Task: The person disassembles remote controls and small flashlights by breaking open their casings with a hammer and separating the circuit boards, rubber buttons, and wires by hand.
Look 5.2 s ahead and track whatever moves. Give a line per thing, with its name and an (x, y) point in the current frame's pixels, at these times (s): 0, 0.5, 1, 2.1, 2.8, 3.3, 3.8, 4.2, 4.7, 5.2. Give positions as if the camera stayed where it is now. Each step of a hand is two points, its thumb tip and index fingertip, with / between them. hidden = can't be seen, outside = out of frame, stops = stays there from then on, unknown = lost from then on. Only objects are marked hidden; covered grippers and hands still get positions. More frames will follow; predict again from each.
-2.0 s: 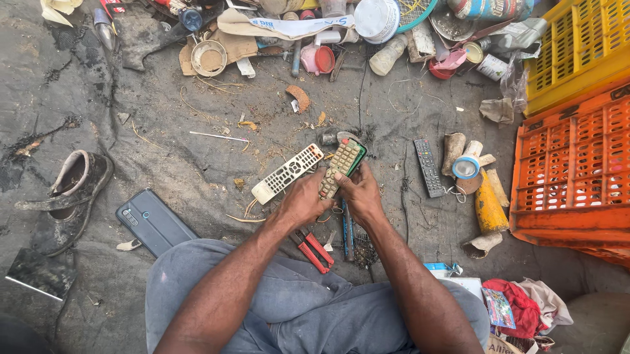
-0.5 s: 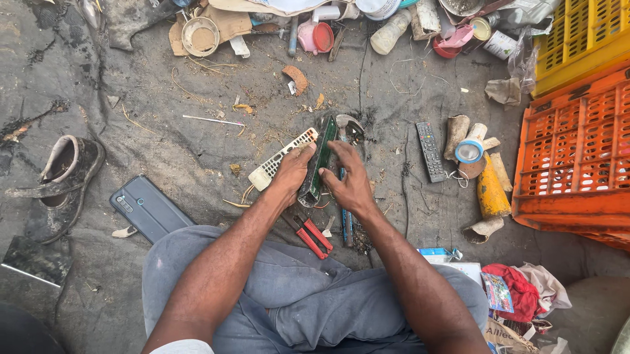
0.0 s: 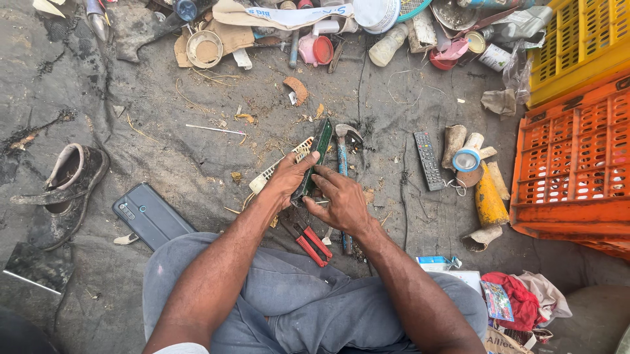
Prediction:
white remote faceplate: (278, 165) (278, 165) (278, 165) (336, 163) (304, 171) (332, 192) (508, 226) hidden hidden hidden
black remote back casing: (310, 167) (293, 157) (299, 183) (326, 140) (276, 137) (312, 147) (468, 206) hidden hidden hidden
green and brown circuit board: (319, 153) (345, 137) (355, 155) (368, 154) (371, 138) hidden hidden hidden hidden hidden
black remote control: (428, 161) (428, 161) (428, 161) (428, 161) (428, 161) (428, 161) (428, 161) (428, 161) (432, 135) (292, 145)
left hand: (314, 153)/(313, 157) (296, 142)/(293, 149) (277, 167)/(279, 161) (323, 167)/(313, 156) (302, 160)/(307, 149) (331, 174)/(338, 166) (312, 153)/(315, 155) (315, 160)/(315, 158) (319, 163)/(319, 163) (288, 165)/(281, 155)
right hand: (307, 201)/(313, 177) (385, 158)/(385, 143) (393, 167)/(399, 154) (330, 160)/(323, 164) (376, 152)/(377, 152) (400, 171)/(399, 159) (490, 218)/(481, 204) (509, 183)/(503, 176) (426, 156)/(433, 158) (344, 187)/(357, 170)

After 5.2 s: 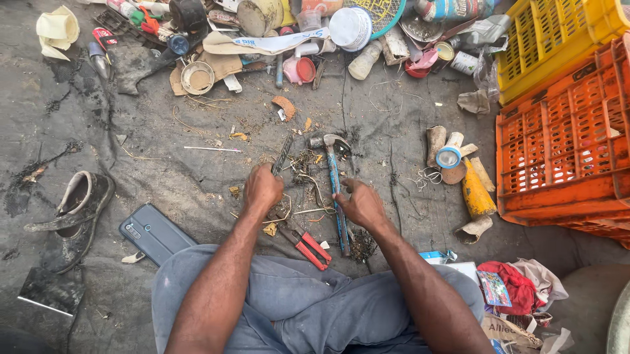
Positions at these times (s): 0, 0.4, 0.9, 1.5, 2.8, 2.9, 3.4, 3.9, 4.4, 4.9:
claw hammer with blue handle: (336, 187) (335, 180) (332, 150) (301, 165) (322, 170) (333, 181) (343, 185) stops
black remote control: (281, 160) (274, 167) (270, 161) (269, 158) (269, 149) (278, 151) (319, 173) (315, 172) (323, 175) (292, 170)
reddish-brown circuit board: hidden hidden hidden hidden hidden (284, 143) (328, 165) (328, 167) (334, 165) (306, 164)
left hand: (279, 179)/(271, 170) (266, 179)/(262, 182) (262, 175)/(257, 173) (264, 170)/(257, 168) (261, 169)/(257, 168) (270, 167)/(265, 161) (324, 191)/(306, 165) (320, 176)/(306, 167) (243, 142)/(249, 153) (278, 158)/(282, 154)
right hand: (333, 195)/(344, 178) (330, 194)/(340, 192) (330, 168)/(339, 164) (303, 182)/(312, 170) (320, 176)/(319, 182) (324, 181)/(326, 187) (333, 165)/(327, 149) (336, 168)/(331, 161) (357, 164)/(352, 157) (320, 184)/(338, 164)

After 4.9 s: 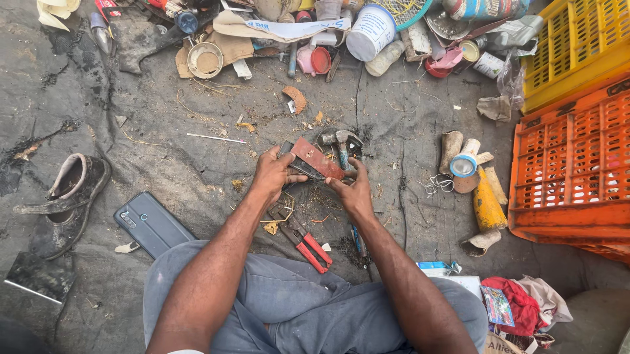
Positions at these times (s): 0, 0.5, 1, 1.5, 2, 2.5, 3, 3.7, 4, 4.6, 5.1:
black remote control: (303, 164) (307, 181) (304, 176) (320, 181) (319, 165) (506, 211) hidden hidden hidden hidden hidden
reddish-brown circuit board: (318, 159) (383, 142) (344, 153) outside hidden hidden hidden hidden hidden hidden hidden
white flashlight body: (468, 156) (468, 156) (468, 156) (468, 156) (468, 156) (468, 156) (468, 156) (468, 156) (474, 140) (279, 144) (277, 148)
left hand: (291, 152)/(295, 147) (295, 157)/(276, 147) (302, 168)/(285, 151) (310, 170)/(304, 157) (319, 165)/(324, 166) (296, 144)/(306, 155) (299, 145)/(306, 157) (295, 137)/(302, 148) (308, 147)/(309, 152) (276, 170)/(268, 150) (272, 164)/(258, 153)
right hand: (331, 182)/(352, 162) (384, 152)/(381, 149) (354, 162)/(349, 155) (614, 152)/(591, 129) (319, 169)/(317, 162) (523, 218)/(514, 189) (456, 235)/(453, 210) (422, 113)/(449, 96) (463, 142)/(471, 148) (344, 210)/(360, 188) (337, 181)/(339, 186)

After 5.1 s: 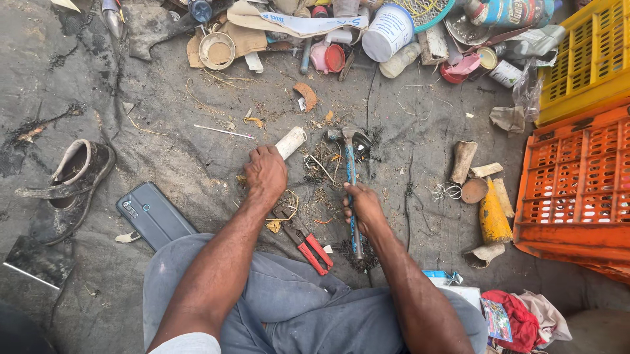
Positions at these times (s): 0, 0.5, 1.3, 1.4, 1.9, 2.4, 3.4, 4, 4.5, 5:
claw hammer with blue handle: (351, 185) (330, 175) (352, 172) (330, 165) (342, 158) (332, 169) (359, 148) (491, 210) (387, 156) (296, 193)
left hand: (280, 162)/(268, 150) (283, 163)/(271, 150) (284, 163)/(271, 154) (284, 161)/(271, 149) (269, 170)/(264, 152) (262, 157)/(258, 135) (267, 159)/(264, 142) (274, 161)/(265, 138) (275, 164)/(261, 137) (279, 168)/(259, 143)
right hand: (346, 183)/(347, 188) (324, 191)/(337, 171) (341, 190)/(357, 169) (330, 189)/(338, 175) (337, 178)/(346, 163) (330, 188)/(339, 172) (339, 187)/(350, 166) (420, 219)/(426, 179) (365, 182)/(365, 170) (317, 191)/(324, 182)

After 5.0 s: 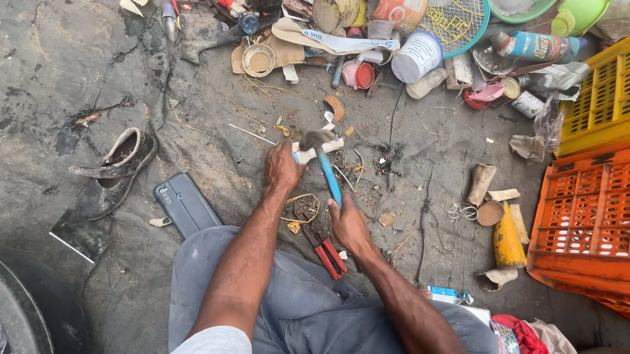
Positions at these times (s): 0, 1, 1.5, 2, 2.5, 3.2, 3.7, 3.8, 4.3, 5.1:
claw hammer with blue handle: (332, 183) (389, 188) (402, 180) (402, 180) (402, 180) (402, 180) (389, 185) (396, 184) (333, 190) (334, 179)
white flashlight body: (315, 149) (347, 146) (349, 180) (327, 167) (338, 174) (332, 162) (302, 152) (299, 145) (299, 147) (297, 153)
blue flashlight lens ring: (295, 157) (319, 162) (316, 204) (319, 218) stops
left hand: (305, 168)/(289, 142) (331, 174)/(317, 139) (354, 176)/(349, 170) (332, 147)/(337, 163) (344, 157)/(347, 174) (339, 163)/(341, 143) (300, 118)/(305, 125) (290, 118)/(304, 128) (280, 119)/(307, 131) (278, 121)/(305, 135)
right hand: (343, 190)/(348, 183) (382, 177)/(413, 173) (359, 185)/(370, 166) (376, 192)/(388, 171) (332, 190)/(347, 171) (337, 196)/(345, 183) (374, 197)/(395, 194) (385, 187)/(396, 186) (331, 217)/(341, 190) (333, 219)/(347, 193)

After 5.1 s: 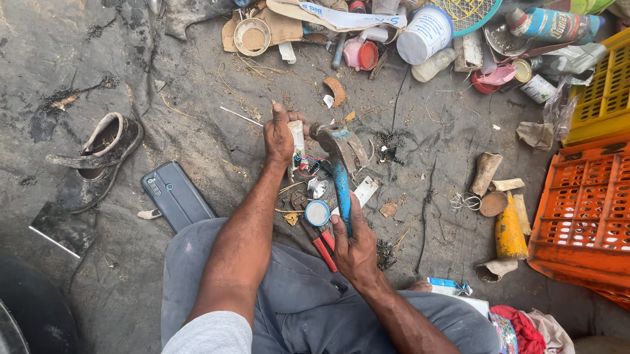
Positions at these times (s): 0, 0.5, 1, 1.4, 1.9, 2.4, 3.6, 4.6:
claw hammer with blue handle: (342, 187) (323, 206) (328, 208) (375, 184) (360, 191) (345, 167) (330, 169) (397, 147)
white flashlight body: (295, 143) (289, 147) (286, 150) (292, 141) (297, 154) (299, 132) (300, 133) (367, 151)
left hand: (274, 109)/(303, 123) (264, 111)/(292, 124) (247, 110)/(280, 120) (250, 103)/(277, 111) (274, 172)/(273, 166) (278, 139)/(275, 143) (282, 144)/(282, 147) (343, 165)/(344, 152)
right hand: (335, 216)/(350, 189) (333, 221)/(345, 194) (324, 228)/(332, 201) (358, 217)/(375, 187) (351, 204)/(364, 182) (336, 194)/(352, 171) (331, 191)/(336, 161) (355, 169)/(380, 152)

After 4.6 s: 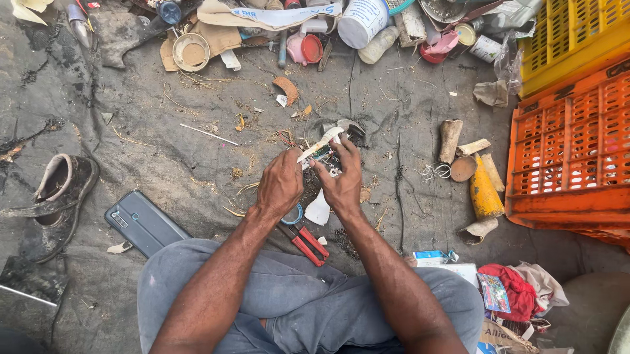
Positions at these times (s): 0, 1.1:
right hand: (312, 164)/(333, 143) (325, 158)/(339, 155)

